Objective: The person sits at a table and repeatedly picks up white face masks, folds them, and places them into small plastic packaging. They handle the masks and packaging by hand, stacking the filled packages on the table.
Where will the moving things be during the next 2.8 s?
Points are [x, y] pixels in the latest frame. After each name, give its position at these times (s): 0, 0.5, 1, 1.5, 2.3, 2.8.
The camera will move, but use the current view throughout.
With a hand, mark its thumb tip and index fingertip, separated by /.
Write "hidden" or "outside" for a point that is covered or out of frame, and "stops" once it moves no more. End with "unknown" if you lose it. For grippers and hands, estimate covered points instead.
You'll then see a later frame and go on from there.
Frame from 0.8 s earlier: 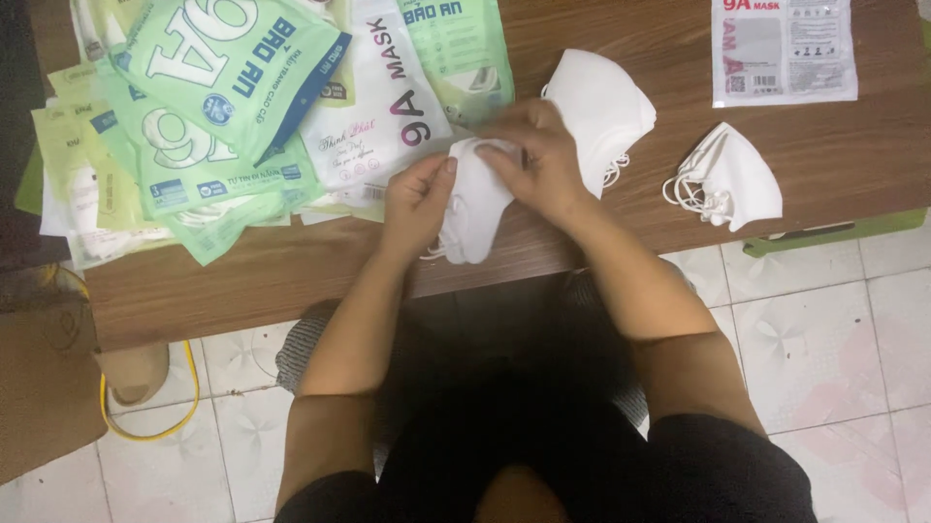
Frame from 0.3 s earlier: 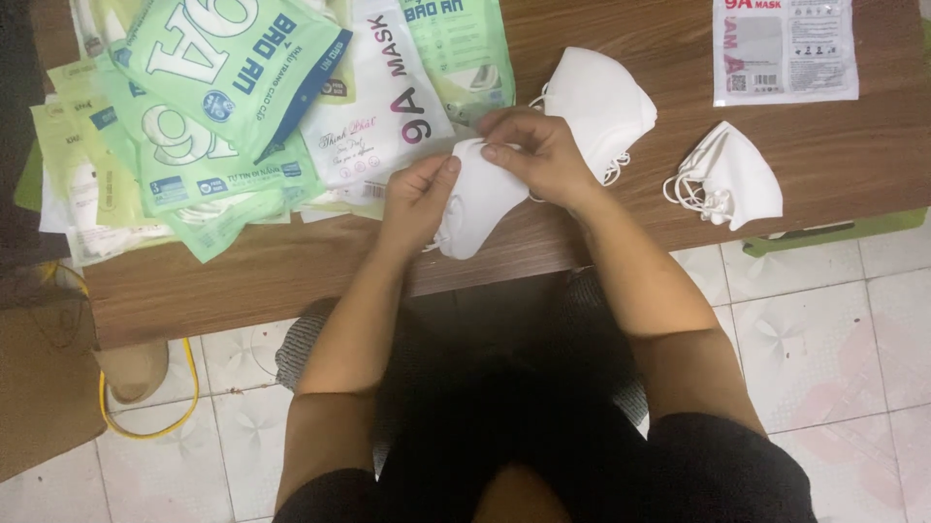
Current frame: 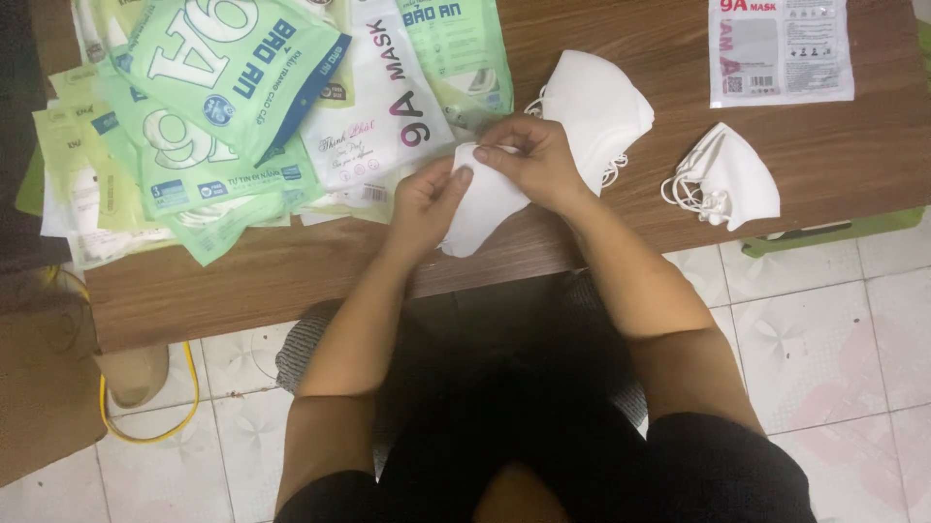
small bunch of white masks: [477, 199] [470, 187] [472, 186] [469, 177] [463, 158] [459, 159]
white folded face mask: [596, 110] [596, 110] [596, 110] [596, 110] [590, 108] [554, 99]
left hand: [470, 168]/[478, 161] [438, 159]/[445, 144] [438, 164]/[448, 140] [443, 164]/[456, 149] [439, 143]/[444, 128] [437, 138]/[440, 130]
right hand: [477, 154]/[482, 141] [576, 113]/[620, 63] [576, 119]/[621, 67] [575, 117]/[624, 73] [577, 115]/[630, 56] [577, 83]/[584, 75]

